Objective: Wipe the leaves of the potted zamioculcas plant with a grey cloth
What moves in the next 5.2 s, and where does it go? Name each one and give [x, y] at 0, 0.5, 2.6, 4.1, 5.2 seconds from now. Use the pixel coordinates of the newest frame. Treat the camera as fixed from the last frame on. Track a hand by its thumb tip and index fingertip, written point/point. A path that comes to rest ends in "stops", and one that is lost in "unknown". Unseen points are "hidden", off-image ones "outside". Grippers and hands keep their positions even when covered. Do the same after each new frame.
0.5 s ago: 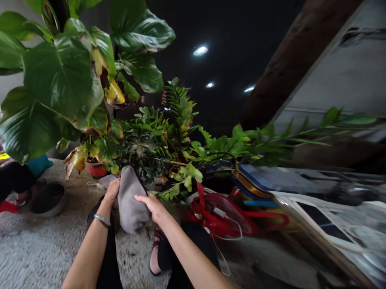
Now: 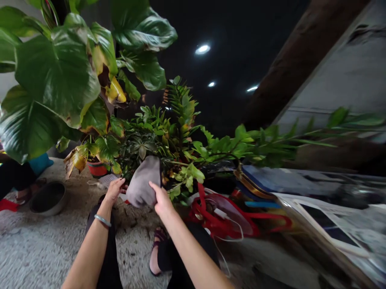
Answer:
grey cloth with black trim: [144, 183] hidden [131, 161] [153, 168] [149, 171]
left hand: [127, 179]/[126, 183] [127, 179]/[125, 182] [135, 161]/[128, 159] [155, 167]/[153, 164] [151, 167]/[147, 166]

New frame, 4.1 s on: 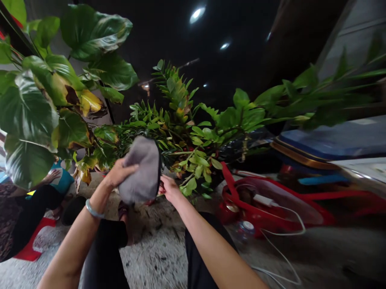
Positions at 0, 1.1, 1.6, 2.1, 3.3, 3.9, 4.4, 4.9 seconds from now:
grey cloth with black trim: [141, 171] [137, 175] [134, 186] [128, 209] [135, 156] [133, 156] [139, 156] [129, 168]
left hand: [141, 170]/[141, 167] [136, 172]/[137, 170] [133, 183]/[134, 181] [128, 198]/[129, 195] [135, 157]/[136, 155] [133, 157]/[133, 155] [138, 158]/[138, 155] [129, 170]/[129, 167]

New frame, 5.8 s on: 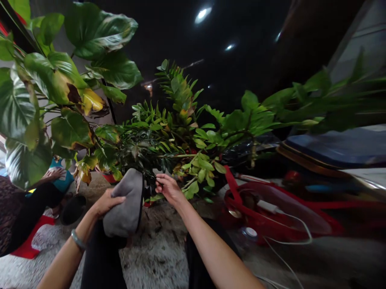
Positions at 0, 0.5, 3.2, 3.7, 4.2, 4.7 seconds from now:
grey cloth with black trim: [126, 204] [134, 201] [139, 206] [128, 211] [127, 202] [127, 195]
left hand: [127, 198]/[128, 195] [135, 197]/[135, 193] [141, 202]/[140, 200] [129, 204]/[128, 202] [129, 196]/[129, 194] [130, 188]/[128, 187]

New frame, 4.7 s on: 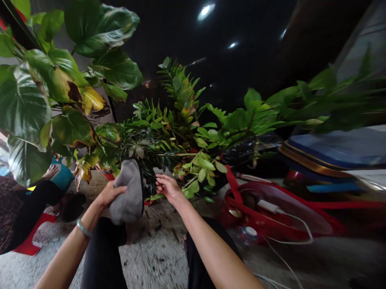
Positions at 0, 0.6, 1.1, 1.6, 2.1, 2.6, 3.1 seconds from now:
grey cloth with black trim: [128, 193] [143, 201] [151, 195] [147, 191] [131, 175] [123, 171] [123, 158]
left hand: [130, 187]/[128, 186] [148, 193]/[147, 189] [156, 186]/[155, 184] [150, 185]/[149, 183] [132, 174]/[130, 173] [124, 171]/[123, 170] [122, 157]/[120, 155]

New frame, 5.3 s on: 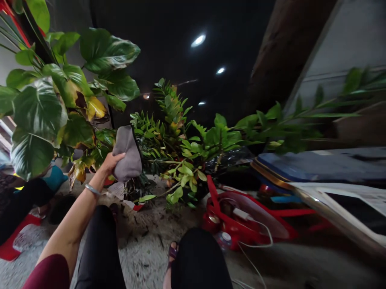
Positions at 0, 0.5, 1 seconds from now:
grey cloth with black trim: [127, 154] [128, 154] [128, 193]
left hand: [128, 159]/[127, 157] [129, 158]/[128, 155] [129, 190]/[130, 187]

